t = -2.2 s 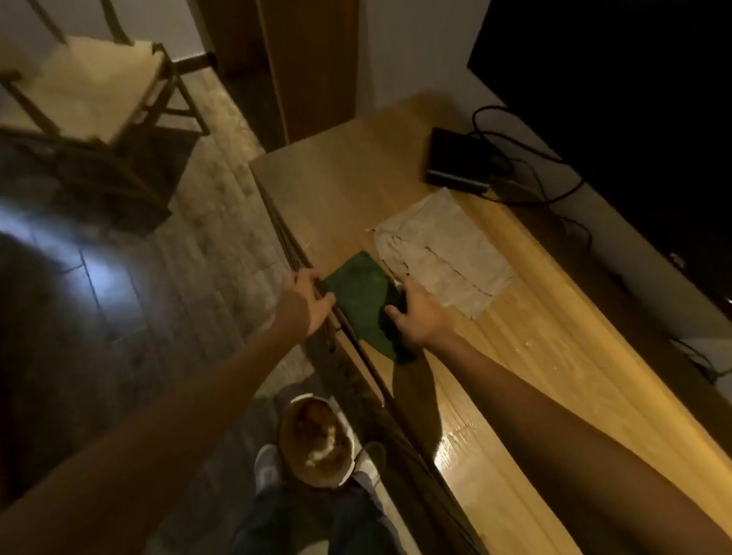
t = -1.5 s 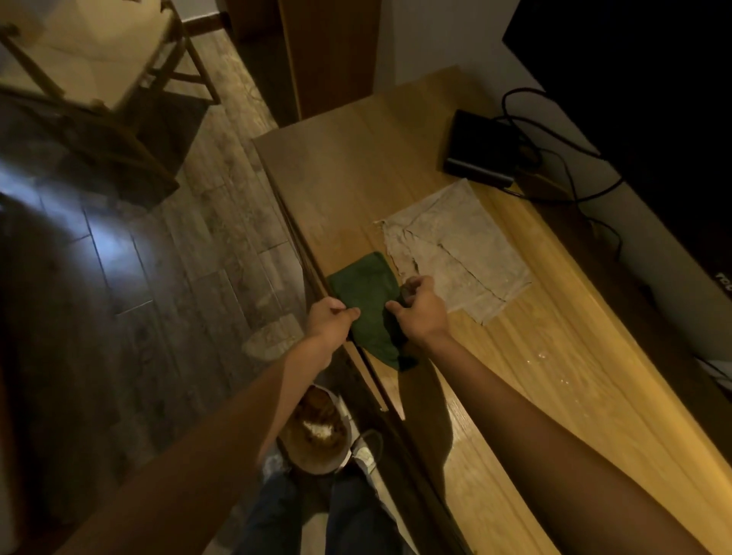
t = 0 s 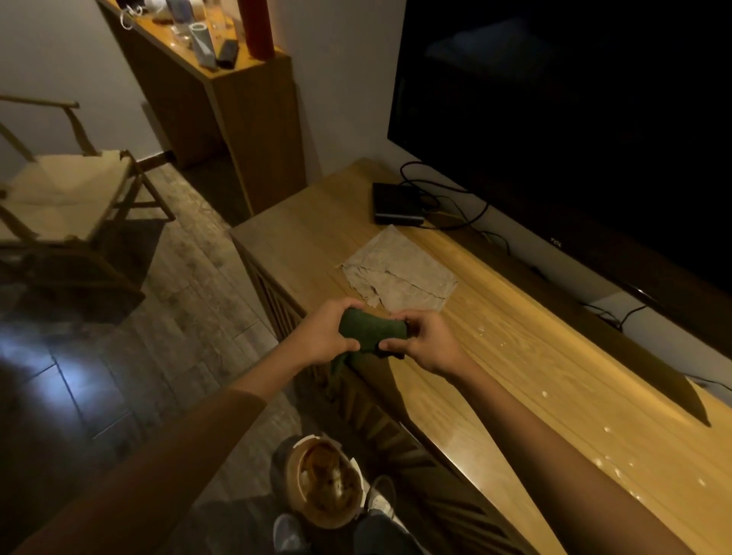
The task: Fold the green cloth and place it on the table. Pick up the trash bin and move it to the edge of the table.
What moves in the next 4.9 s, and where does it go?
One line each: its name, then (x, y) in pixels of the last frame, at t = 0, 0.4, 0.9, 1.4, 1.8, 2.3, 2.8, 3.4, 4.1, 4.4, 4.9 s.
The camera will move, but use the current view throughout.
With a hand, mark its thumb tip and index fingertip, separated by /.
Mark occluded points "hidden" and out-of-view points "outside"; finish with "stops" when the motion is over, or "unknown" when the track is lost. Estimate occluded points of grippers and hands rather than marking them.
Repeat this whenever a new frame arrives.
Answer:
green cloth: (368, 332) (379, 301) (391, 281) (428, 345) (439, 359) (430, 367) (422, 371) (419, 365) (424, 373) stops
left hand: (361, 345)/(364, 305) (368, 289)/(371, 282) (382, 262)/(381, 253) (417, 337)/(418, 329) (419, 357)/(432, 345) (426, 371)/(425, 358) (420, 371)/(421, 344) (416, 367)/(411, 335) (282, 520)/(264, 477) outside/(258, 535) (300, 514)/(298, 519)
right hand: (380, 347)/(385, 333) (392, 287)/(391, 283) (411, 270)/(416, 260) (449, 342)/(449, 338) (462, 376)/(463, 363) (436, 379)/(438, 362) (426, 377)/(435, 351) (427, 373)/(437, 347) (342, 488)/(339, 452) (367, 508)/(369, 487) (358, 488)/(363, 479)

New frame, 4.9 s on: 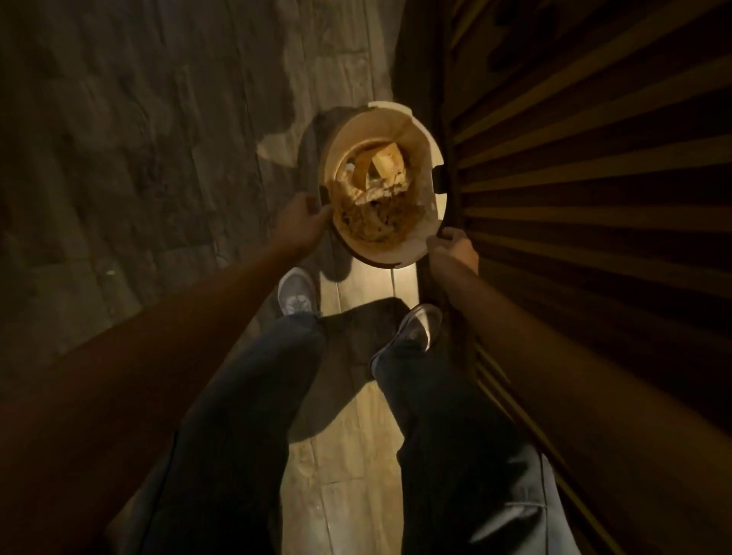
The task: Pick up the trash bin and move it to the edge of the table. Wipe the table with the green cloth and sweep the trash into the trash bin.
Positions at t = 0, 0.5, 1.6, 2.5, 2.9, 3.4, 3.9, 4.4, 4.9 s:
small beige trash bin: (383, 185) (390, 185) (586, 238) outside outside outside outside outside outside
left hand: (331, 205)/(323, 209) (339, 215)/(330, 201) (513, 255)/(404, 218) unknown

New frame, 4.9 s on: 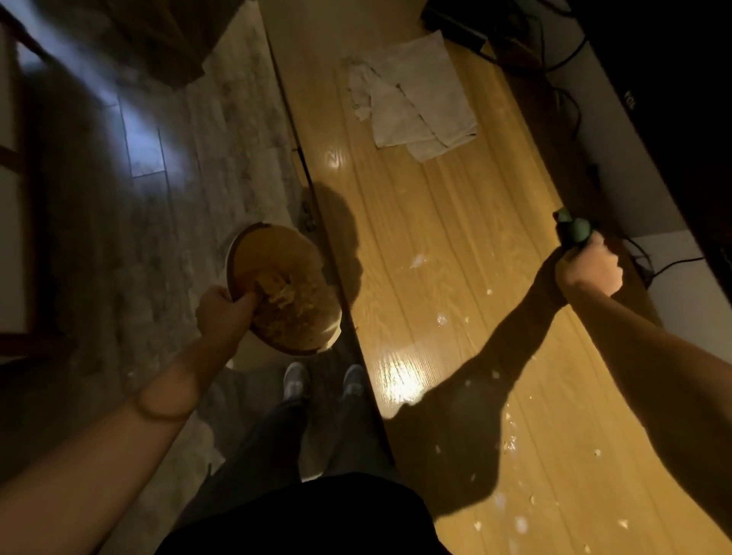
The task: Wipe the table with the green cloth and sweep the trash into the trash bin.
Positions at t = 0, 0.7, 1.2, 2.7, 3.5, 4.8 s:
green cloth: (573, 230) (320, 281) (319, 295) (299, 341) (584, 307) (313, 416)
small beige trash bin: (282, 292) (274, 311) (281, 327) (282, 353) (305, 385) (302, 427)
left hand: (262, 290)/(238, 306) (268, 316)/(246, 317) (260, 331)/(243, 324) (276, 360)/(255, 361) (285, 381)/(257, 397) (281, 429)/(264, 438)
right hand: (577, 253)/(589, 243) (326, 297)/(334, 279) (333, 298)/(338, 286) (318, 356)/(322, 324) (598, 320)/(612, 295) (339, 437)/(344, 400)

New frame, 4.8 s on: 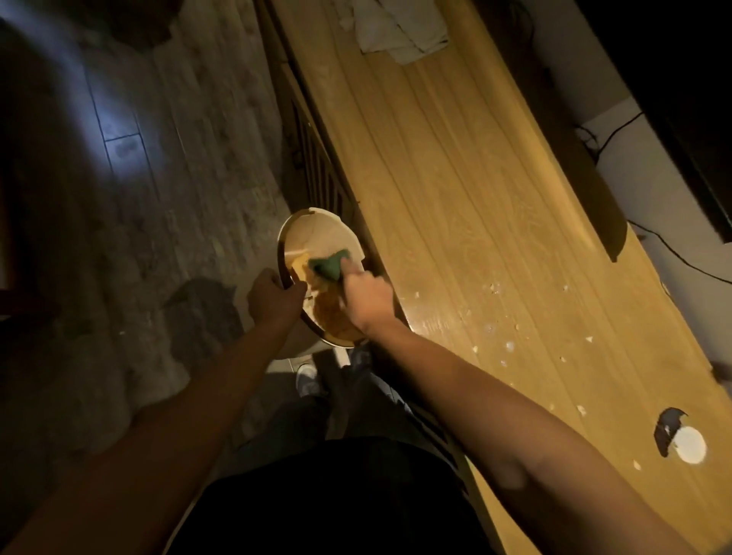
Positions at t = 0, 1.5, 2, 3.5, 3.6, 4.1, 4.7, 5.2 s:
green cloth: (329, 267) (593, 213) (505, 247) (650, 253) (652, 252) (573, 270) (355, 418) (469, 376)
small beige trash bin: (320, 278) (348, 313) (345, 315) (356, 357) (354, 358) (368, 367) (373, 402) (370, 423)
left hand: (302, 281)/(288, 287) (333, 312)/(306, 326) (319, 319)/(301, 335) (325, 367)/(309, 379) (323, 372)/(313, 380) (346, 376)/(326, 393) (344, 411)/(330, 423) (347, 438)/(323, 431)
right hand: (352, 291)/(354, 262) (590, 221)/(604, 220) (505, 258)/(521, 230) (660, 265)/(672, 252) (663, 266)/(673, 253) (575, 280)/(583, 255) (363, 424)/(361, 397) (479, 387)/(481, 359)

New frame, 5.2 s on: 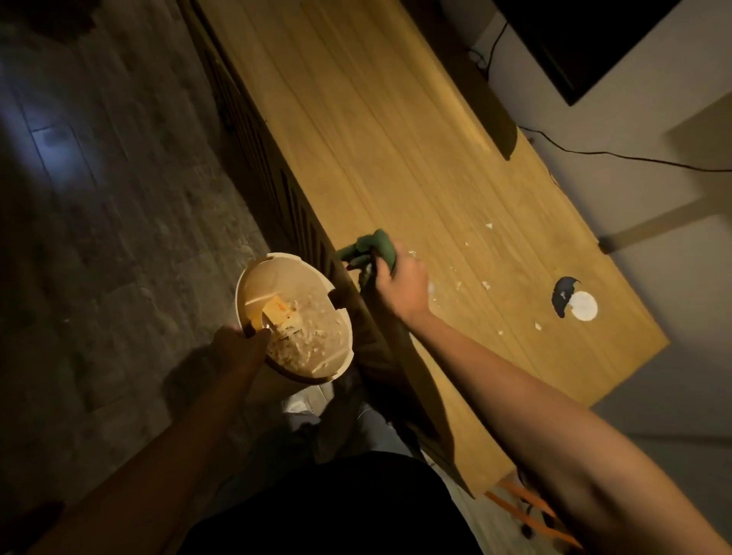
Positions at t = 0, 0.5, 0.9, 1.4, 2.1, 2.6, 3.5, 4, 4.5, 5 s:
green cloth: (372, 252) (548, 180) (519, 197) (378, 262) (385, 291) (554, 228) (448, 283) (341, 339) (478, 291) (581, 237)
small beige trash bin: (294, 319) (300, 311) (313, 317) (310, 327) (311, 336) (319, 346) (329, 352) (321, 365) (337, 376) (338, 382)
left hand: (269, 330)/(249, 332) (275, 325)/(258, 338) (292, 322)/(276, 342) (285, 330)/(269, 347) (280, 347)/(264, 352) (293, 354)/(276, 366) (300, 366)/(288, 380) (297, 384)/(282, 387) (307, 390)/(295, 399) (309, 400)/(301, 411)
right hand: (380, 259)/(381, 237) (556, 187)/(563, 171) (526, 212)/(533, 192) (388, 282)/(393, 248) (391, 290)/(388, 283) (562, 223)/(558, 228) (460, 303)/(461, 267) (350, 351)/(340, 320) (485, 289)/(482, 290) (588, 248)/(588, 232)

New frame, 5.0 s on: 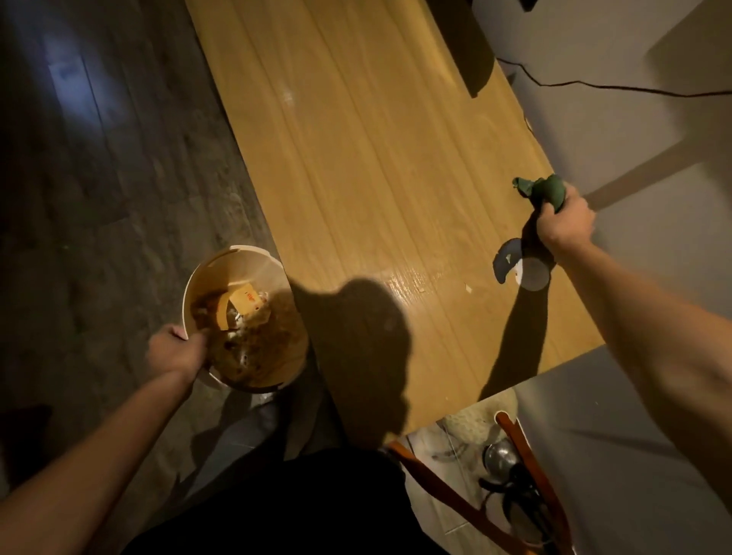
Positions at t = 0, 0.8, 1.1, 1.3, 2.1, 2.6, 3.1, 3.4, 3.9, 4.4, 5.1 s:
green cloth: (544, 192) (231, 339) (265, 331) (382, 287) (560, 273) (488, 278) (299, 327) (222, 363) (497, 286) (544, 302) (223, 456)
small beige trash bin: (245, 319) (240, 331) (234, 347) (246, 344) (257, 338) (252, 348) (248, 351) (229, 362) (251, 365) (264, 369) (249, 442)
left hand: (207, 331)/(195, 341) (208, 344)/(194, 355) (201, 359)/(179, 373) (212, 356)/(192, 366) (224, 350)/(212, 357) (221, 362)/(205, 371) (214, 369)/(199, 374) (193, 378)/(166, 399) (214, 382)/(193, 389) (222, 385)/(210, 388) (199, 452)/(181, 457)
right hand: (549, 205)/(555, 187) (239, 339)/(243, 317) (274, 343)/(272, 309) (393, 296)/(397, 274) (563, 300)/(576, 272) (479, 306)/(505, 275) (308, 351)/(307, 313) (233, 377)/(234, 338) (510, 302)/(518, 274) (551, 327)/(559, 296) (242, 462)/(225, 429)

